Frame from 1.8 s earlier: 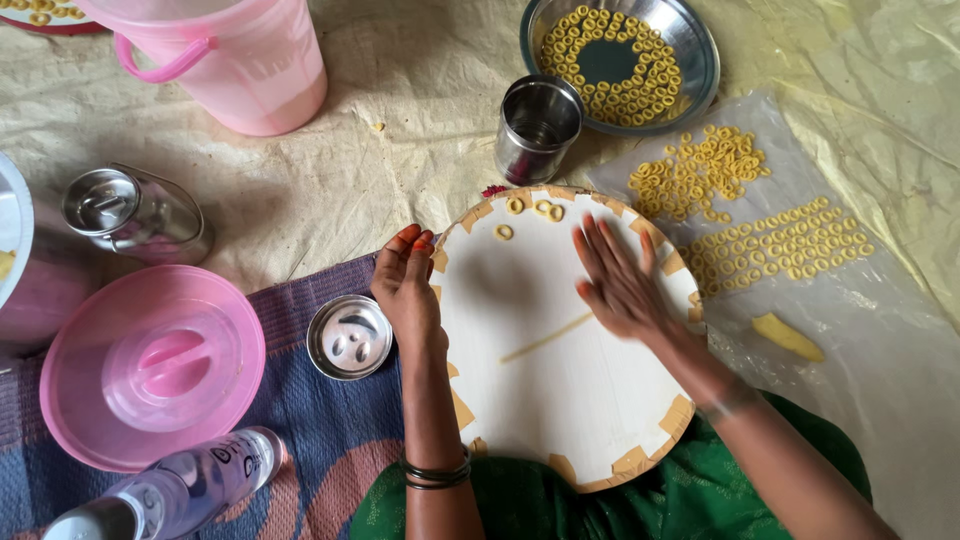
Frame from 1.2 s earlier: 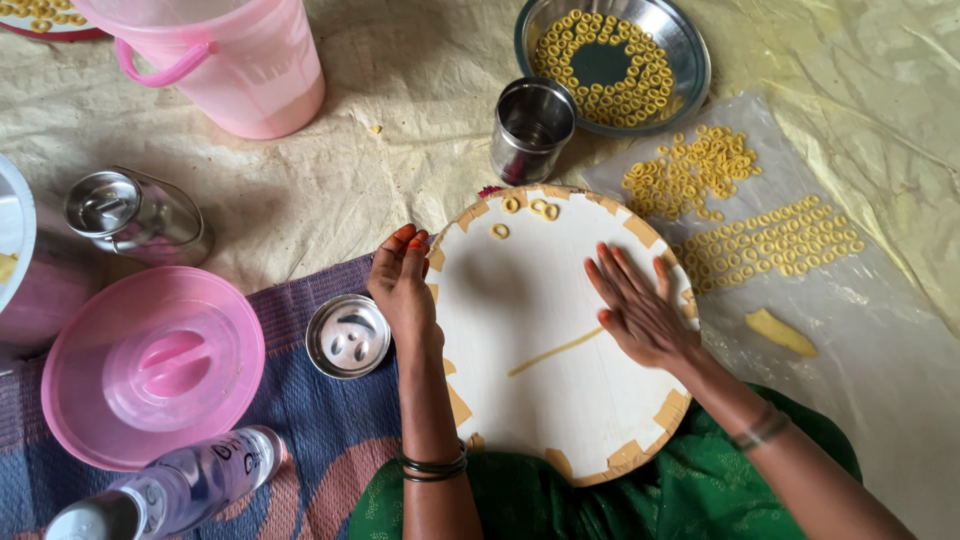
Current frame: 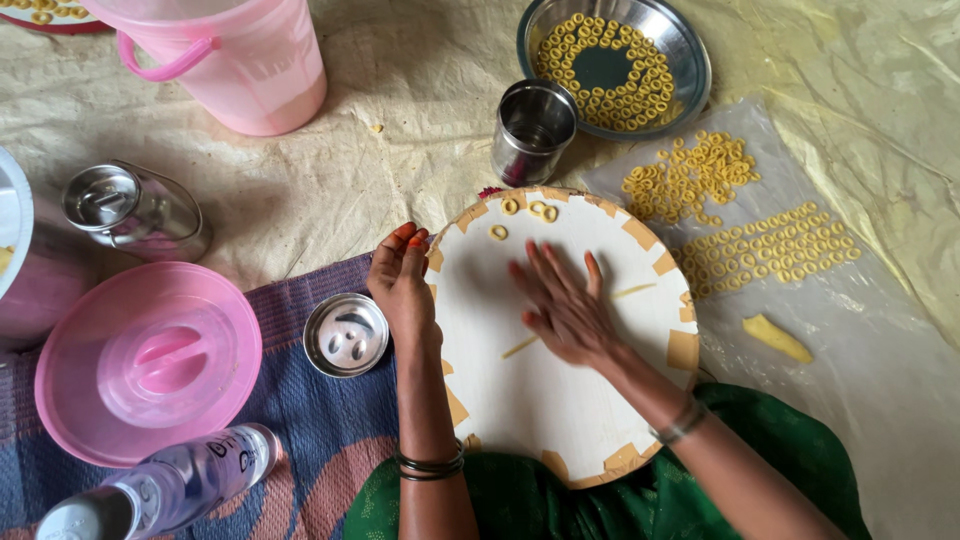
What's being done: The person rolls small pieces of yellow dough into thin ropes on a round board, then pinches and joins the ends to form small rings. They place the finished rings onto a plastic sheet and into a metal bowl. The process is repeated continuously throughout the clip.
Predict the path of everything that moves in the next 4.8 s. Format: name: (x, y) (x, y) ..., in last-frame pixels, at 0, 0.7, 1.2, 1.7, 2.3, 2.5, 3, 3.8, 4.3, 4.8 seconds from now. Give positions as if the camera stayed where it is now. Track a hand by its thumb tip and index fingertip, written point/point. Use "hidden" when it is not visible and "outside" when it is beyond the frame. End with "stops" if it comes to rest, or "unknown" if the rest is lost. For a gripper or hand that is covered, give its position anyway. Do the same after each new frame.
thin yellow dough rope: (579, 314) (583, 333) (575, 307) (585, 328) (564, 323) (573, 339) (554, 302) (561, 299) (577, 337) (577, 335)
left hand: (415, 241)/(412, 225) (415, 239)/(412, 224) (409, 239)/(407, 224) (407, 236)/(403, 222) (403, 234)/(399, 219) (406, 234)/(402, 219) (405, 235)/(401, 220) (406, 236)/(402, 221) (408, 241)/(405, 224) (500, 276)/(499, 268)
right hand: (521, 312)/(516, 263) (539, 345)/(536, 294) (475, 312)/(473, 259) (494, 359)/(488, 304) (466, 366)/(455, 313) (478, 396)/(467, 340) (496, 236)/(492, 190) (521, 232)/(524, 185) (551, 268)/(550, 223) (634, 288)/(615, 271)

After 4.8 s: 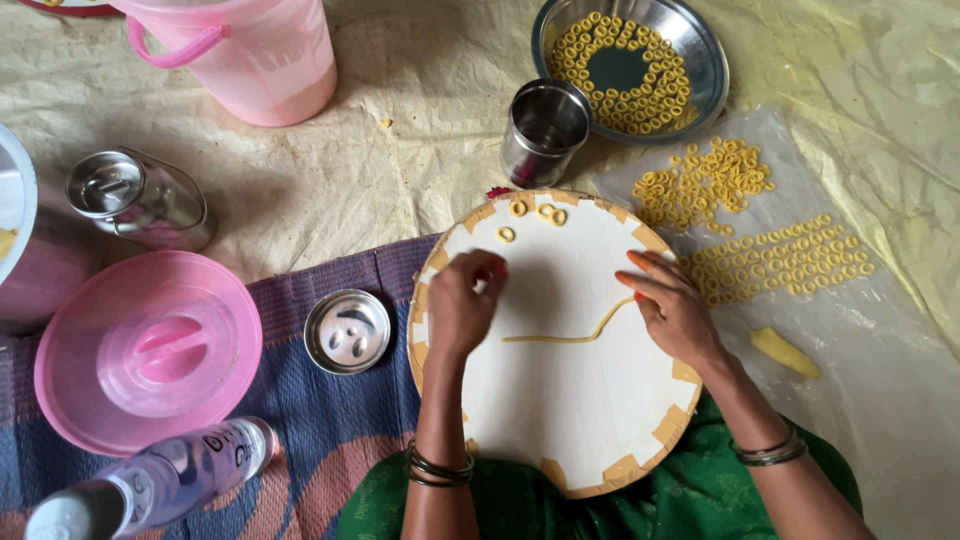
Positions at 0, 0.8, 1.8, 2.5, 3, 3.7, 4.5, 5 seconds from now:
thin yellow dough rope: (578, 339) (572, 307) (569, 294) (574, 286) (583, 320) (587, 325) (592, 328) (592, 306)
left hand: (502, 275)/(501, 266) (506, 315)/(501, 308) (460, 253)/(450, 238) (457, 247)/(454, 233) stops
right hand: (639, 294)/(621, 275) (636, 296)/(630, 288) (568, 250)/(577, 203) (593, 224)/(601, 180) (635, 265)/(637, 219) (638, 273)/(651, 228) (616, 283)/(618, 236) (541, 265)/(544, 218)

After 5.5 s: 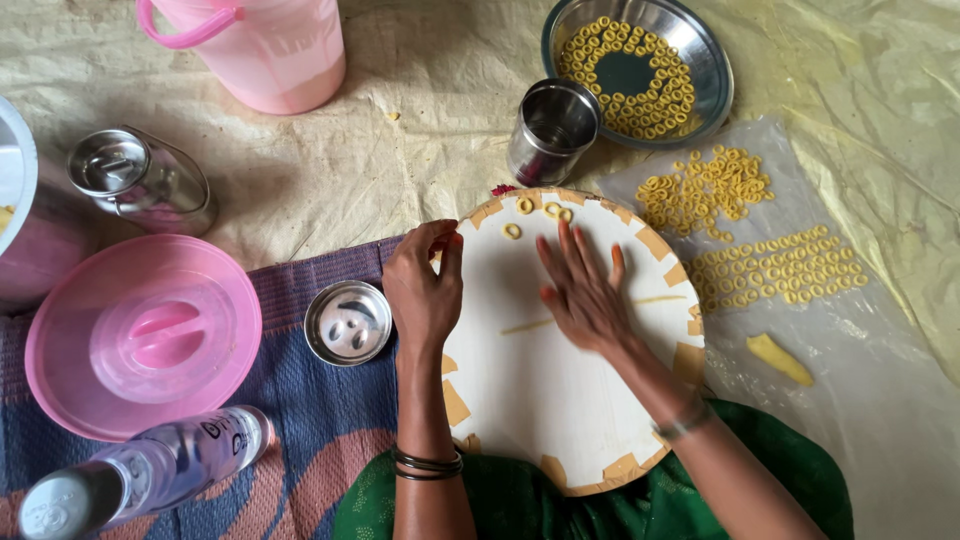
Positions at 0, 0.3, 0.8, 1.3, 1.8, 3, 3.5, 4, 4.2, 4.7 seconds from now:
thin yellow dough rope: (593, 310) (588, 298) (590, 309) (597, 324) (593, 303) (587, 296) (575, 289) (579, 296) (582, 301) (581, 310)
left hand: (455, 238)/(452, 226) (455, 239)/(450, 228) (455, 238)/(449, 225) (447, 231)/(442, 219) (448, 230)/(442, 220) (563, 298)/(572, 308) (565, 296)/(580, 292) (573, 304)/(585, 294) (577, 311)/(585, 294) (571, 318)/(577, 303)
right hand: (543, 286)/(544, 238) (526, 251)/(529, 205) (527, 293)/(527, 242) (485, 351)/(479, 295) (509, 269)/(510, 225) (605, 298)/(595, 288) (581, 306)/(571, 299) (576, 324)/(564, 324) (583, 324)/(568, 325) (577, 327)/(576, 335)

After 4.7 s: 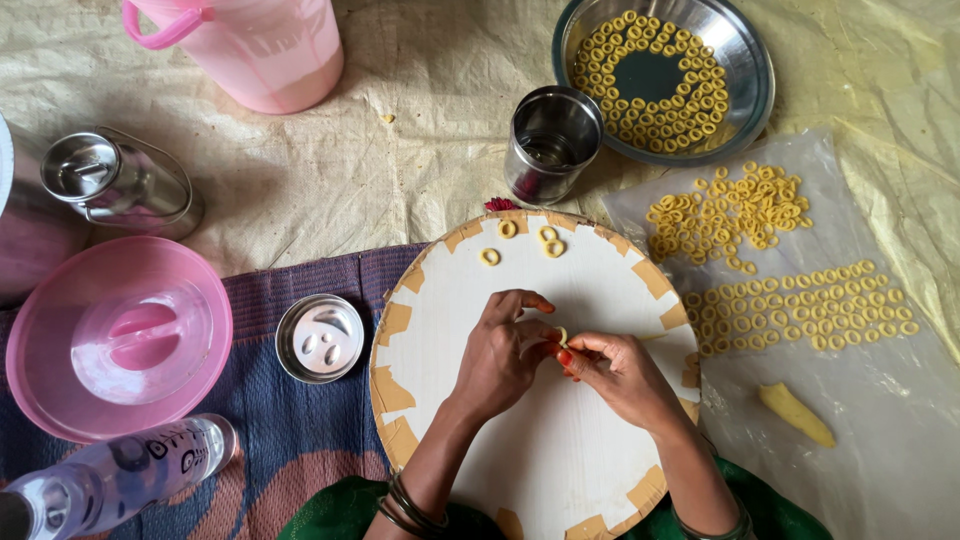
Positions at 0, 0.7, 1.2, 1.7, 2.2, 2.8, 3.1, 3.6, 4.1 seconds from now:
thin yellow dough rope: (566, 341) (578, 350) (577, 351) (578, 354) (567, 340) (569, 324) (579, 319) (578, 327) (619, 495)
small yellow dough ring: hidden (533, 308) (523, 296) (466, 284) (471, 294) stops
left hand: (550, 351)/(557, 335) (531, 319)/(534, 316) (525, 316)/(528, 305) (460, 288)/(465, 284) (544, 328)/(552, 303) (539, 326)/(541, 314) (553, 339)/(560, 337) (565, 345)/(582, 334) (603, 538)/(622, 513)
right hand: (562, 358)/(563, 364) (575, 344)/(563, 341) (574, 343)/(562, 341) (574, 340)/(561, 339) (572, 351)/(569, 308) (573, 337)/(575, 323) (588, 326)/(583, 309) (578, 355)/(572, 347) (614, 527)/(605, 525)

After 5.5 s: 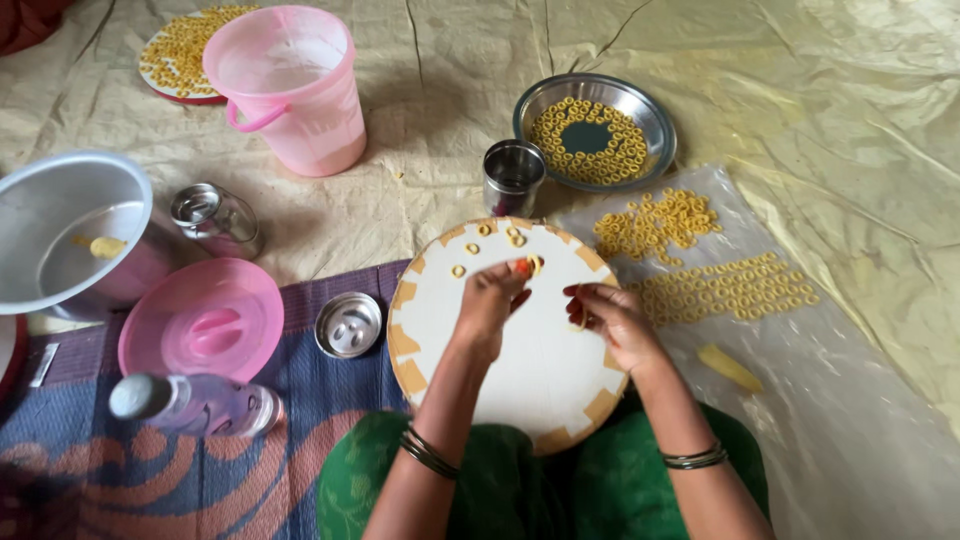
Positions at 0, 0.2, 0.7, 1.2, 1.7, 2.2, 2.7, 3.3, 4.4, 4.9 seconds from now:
thin yellow dough rope: (579, 318) (561, 317) (569, 309) (570, 307) (570, 313) (559, 295) (564, 290) (543, 279) (553, 294) (561, 290)
small yellow dough ring: (534, 266) (521, 252) (512, 238) (510, 238) stops
left hand: (526, 269)/(536, 265) (519, 264)/(526, 262) (510, 256)/(515, 248) (501, 249)/(512, 246) (492, 261)/(494, 243) (542, 286)/(544, 283) (540, 298)/(545, 300) (535, 282)/(547, 276) (548, 294)/(551, 283) (530, 274)/(534, 266)
right hand: (583, 293)/(570, 295) (564, 290)/(550, 292) (568, 283)/(554, 284) (564, 281)/(550, 281) (569, 277)/(556, 270) (549, 305)/(549, 280) (563, 296)/(558, 288) (542, 295)/(540, 302) (558, 312)/(556, 326) (562, 291)/(552, 302)

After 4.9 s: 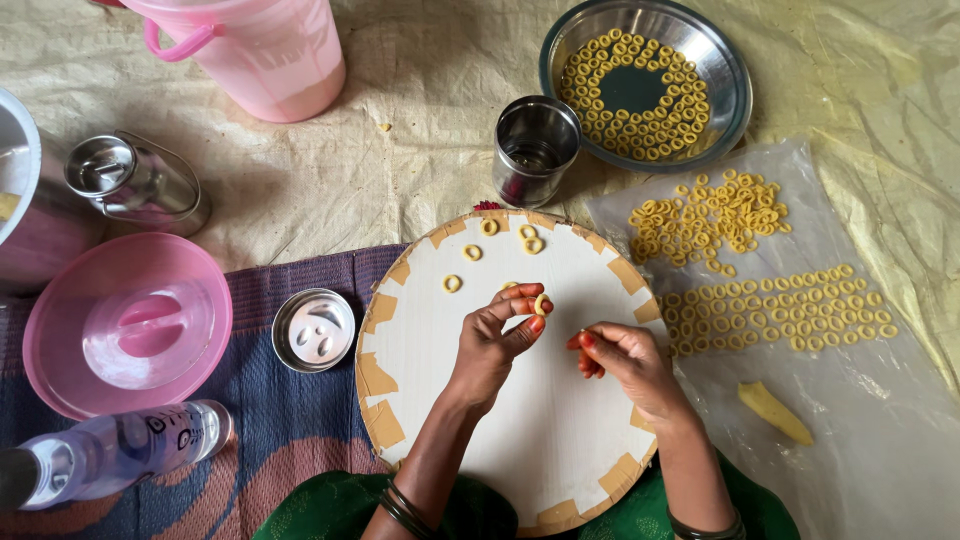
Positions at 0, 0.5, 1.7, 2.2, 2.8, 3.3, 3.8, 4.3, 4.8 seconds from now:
thin yellow dough rope: (583, 336) (570, 340) (578, 333) (575, 328) (569, 339) (568, 342) (574, 327) (559, 323) (564, 340)
small yellow dough ring: (542, 305) (523, 291) (476, 293) (481, 307) (489, 313) stops
left hand: (543, 325)/(550, 315) (515, 304)/(531, 295) (472, 299)/(478, 290) (475, 313)/(484, 311) (495, 310)/(498, 305) (554, 350)/(560, 339) (552, 341)/(557, 341) (548, 341)/(564, 333) (554, 355)/(566, 336)
right hand: (586, 339)/(570, 348) (571, 344)/(558, 352) (580, 334)/(560, 330) (578, 339)/(569, 321) (583, 341)/(575, 320) (572, 352)/(576, 321) (585, 336)/(579, 321) (561, 351)/(552, 354) (565, 367)/(560, 372)

